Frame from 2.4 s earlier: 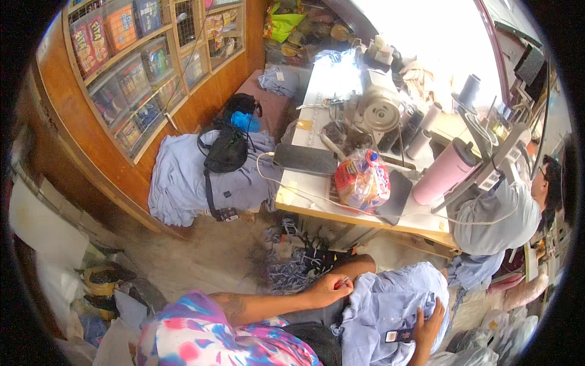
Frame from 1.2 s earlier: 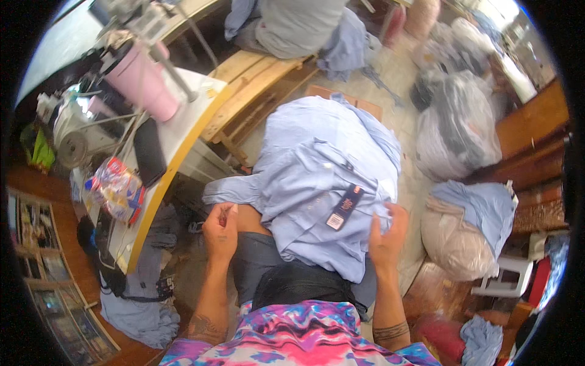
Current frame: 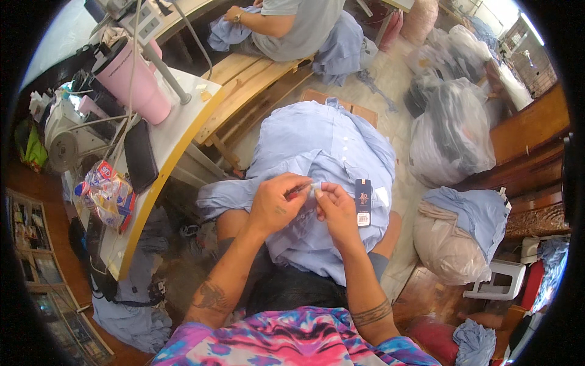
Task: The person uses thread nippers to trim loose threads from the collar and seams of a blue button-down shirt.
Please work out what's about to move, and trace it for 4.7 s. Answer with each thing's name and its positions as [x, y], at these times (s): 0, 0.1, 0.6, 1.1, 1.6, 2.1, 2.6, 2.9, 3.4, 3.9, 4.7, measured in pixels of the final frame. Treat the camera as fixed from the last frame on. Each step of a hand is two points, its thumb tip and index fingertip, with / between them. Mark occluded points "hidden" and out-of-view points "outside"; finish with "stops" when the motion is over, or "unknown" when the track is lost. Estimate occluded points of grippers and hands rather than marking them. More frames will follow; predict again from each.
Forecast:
red-handled thread nippers: [296, 191] [296, 198] [295, 216] [282, 219] [191, 251] [182, 234] [151, 257] [145, 265] [144, 261] [186, 274] [284, 286]
light blue button-down shirt with hang tag: [311, 201] [308, 203] [301, 201] [281, 214] [291, 214] [294, 215] [291, 206] [287, 202] [287, 201] [289, 206] [298, 216]
left hand: [306, 190]/[308, 181] [304, 197]/[307, 187] [303, 215]/[304, 204] [286, 222]/[281, 212] [197, 249]/[194, 242] [201, 237]/[196, 221] [153, 243]/[158, 240] [139, 248]/[135, 247] [141, 250]/[129, 242] [176, 259]/[164, 247] [285, 264]/[303, 269]
right hand: [318, 192]/[316, 190] [316, 200]/[314, 195] [315, 213]/[311, 205] [305, 218]/[303, 213] [306, 224]/[308, 214] [308, 231]/[308, 223] [311, 234]/[312, 227] [306, 233]/[308, 227] [310, 230]/[314, 223] [325, 224]/[321, 224] [307, 250]/[304, 242]

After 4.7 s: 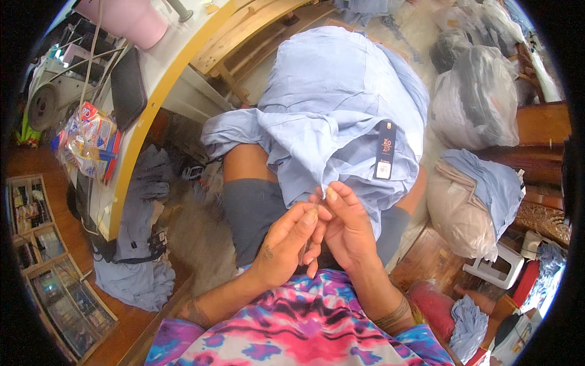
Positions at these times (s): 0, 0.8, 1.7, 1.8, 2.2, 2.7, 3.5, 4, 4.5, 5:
red-handled thread nippers: [305, 242] [317, 204] [313, 204] [313, 205] [304, 221] [311, 208] [290, 202] [291, 187] [295, 191] [296, 182]
left hand: [309, 212]/[329, 219] [313, 211]/[331, 218] [307, 210]/[320, 217] [308, 210]/[320, 217] [300, 207]/[319, 219] [303, 209]/[318, 216] [287, 205]/[299, 207] [316, 185]/[310, 189] [319, 190]/[317, 199] [310, 185]/[312, 194]
right hand: [334, 194]/[330, 185] [336, 193]/[333, 186] [327, 200]/[328, 191] [328, 200]/[328, 192] [329, 202]/[329, 190] [325, 199]/[325, 187] [321, 193]/[320, 183] [331, 201]/[335, 187] stops

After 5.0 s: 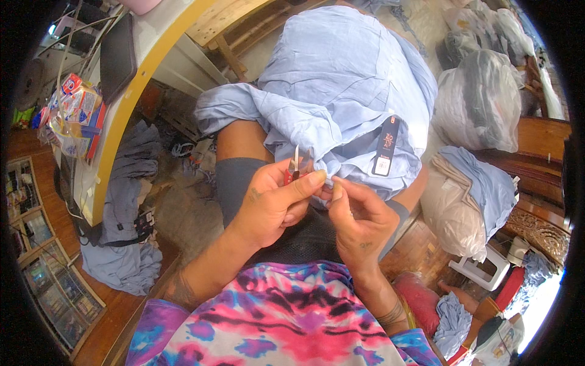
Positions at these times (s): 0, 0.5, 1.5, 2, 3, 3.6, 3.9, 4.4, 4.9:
red-handled thread nippers: [297, 167] [295, 162] [314, 188] [310, 188] [284, 181] [267, 186] [262, 185] [268, 183] [272, 177]
light blue button-down shirt with hang tag: [324, 135] [324, 134] [318, 132] [317, 132] [318, 133] [314, 137] [312, 134] [313, 138] [318, 139]
left hand: [313, 173]/[314, 182] [310, 168]/[313, 178] [310, 196]/[332, 200] [306, 196]/[322, 203] [306, 184]/[300, 170] [284, 186]/[287, 176] [285, 180]/[286, 167] [291, 180]/[293, 173] [303, 181]/[305, 178]
right hand: [333, 192]/[334, 178] [338, 186]/[329, 181] [339, 164]/[316, 173] [333, 167]/[313, 172] [322, 176]/[303, 176] [313, 189]/[303, 172] [311, 179]/[315, 168] [313, 188]/[318, 178] [333, 181]/[319, 173]

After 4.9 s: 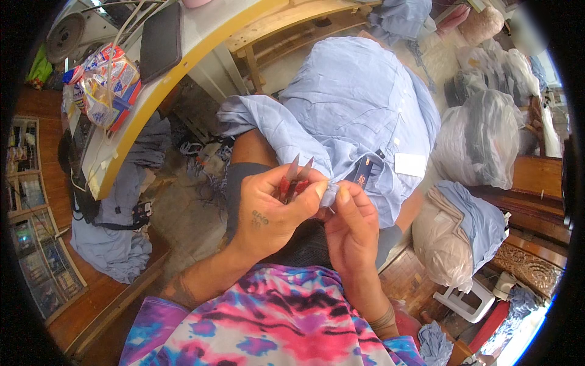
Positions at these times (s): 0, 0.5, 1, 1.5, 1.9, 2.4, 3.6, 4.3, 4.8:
red-handled thread nippers: [292, 180] [304, 209] [308, 207] [306, 200] [307, 201] [304, 201] [294, 199] hidden hidden
light blue button-down shirt with hang tag: [336, 154] [334, 151] [329, 152] stops
left hand: [320, 186]/[321, 185] [315, 210]/[316, 173] [313, 214]/[316, 178] [313, 212]/[317, 176] [314, 212]/[317, 177] [312, 211]/[314, 179] [307, 208]/[306, 190] [292, 190]/[297, 189] [287, 192]/[290, 191]
right hand: [344, 191]/[332, 184] [343, 184]/[331, 176] [345, 181]/[328, 176] [349, 176]/[327, 169] [349, 175]/[327, 167] [349, 175]/[327, 165] [334, 180]/[327, 179] [315, 181]/[311, 178] [311, 180]/[308, 175]

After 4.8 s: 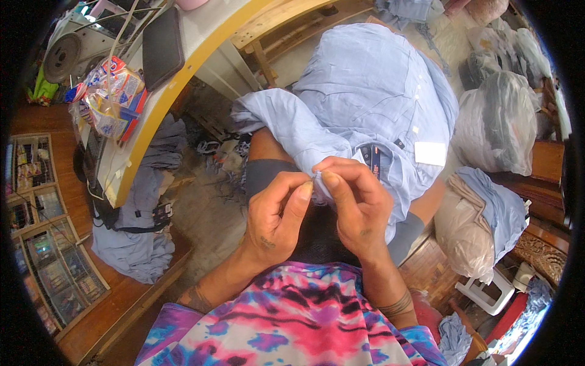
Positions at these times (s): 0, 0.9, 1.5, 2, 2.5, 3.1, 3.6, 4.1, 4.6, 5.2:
red-handled thread nippers: hidden [294, 170] [293, 165] [271, 155] [247, 162] [256, 112] [274, 126] [268, 140] [353, 156] [352, 205]
light blue button-down shirt with hang tag: [346, 145] [345, 146] [343, 145] [340, 146] [344, 161] [384, 156] [363, 146] [357, 139] [378, 134] [389, 143]
left hand: [304, 190]/[308, 188] [317, 170]/[316, 175] [321, 165]/[320, 171] [291, 140]/[292, 158] [269, 155]/[269, 166] [278, 107]/[274, 120] [297, 116]/[290, 127] [290, 133]/[283, 138] [372, 164]/[376, 145] [365, 198]/[378, 182]
right hand: [329, 176]/[326, 171] [340, 183]/[336, 179] [337, 177]/[332, 178] [324, 181]/[328, 179] [356, 179]/[368, 165] [473, 144]/[466, 140] [391, 170]/[408, 161] [390, 96]/[396, 91] [396, 164]/[398, 152] [403, 186]/[388, 189]

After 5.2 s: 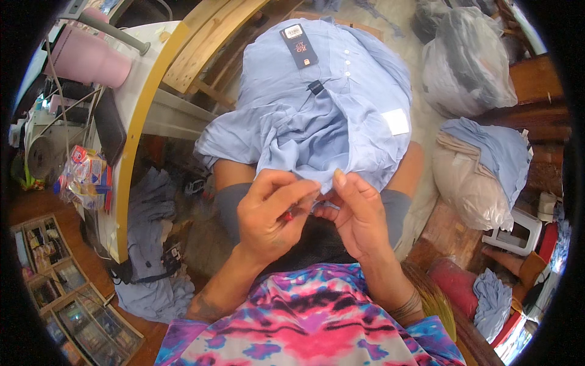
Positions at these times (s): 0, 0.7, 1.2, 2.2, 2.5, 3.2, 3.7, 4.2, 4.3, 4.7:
red-handled thread nippers: [294, 210] [297, 219] [291, 220] [281, 219] [277, 218] [268, 216] [268, 204] [275, 200] [276, 198] [260, 199]
light blue button-down shirt with hang tag: [315, 137] [304, 139] [302, 140] [294, 142] [291, 142] [284, 144] [281, 144] [288, 141] stops
left hand: [310, 199]/[312, 181] [311, 227]/[301, 196] [305, 226]/[297, 198] [296, 221]/[288, 198] [293, 219]/[285, 197] [281, 216]/[272, 197] [277, 211]/[280, 199] [279, 208]/[283, 210] [277, 206]/[284, 209] [272, 201]/[275, 197]
right hand: [344, 175]/[330, 183] [325, 177]/[317, 189] [320, 177]/[314, 186] [313, 177]/[310, 189] [310, 177]/[306, 190] [299, 173]/[293, 188] [294, 176]/[291, 189] [293, 179]/[299, 189] [292, 177]/[297, 190] [300, 174]/[300, 186]

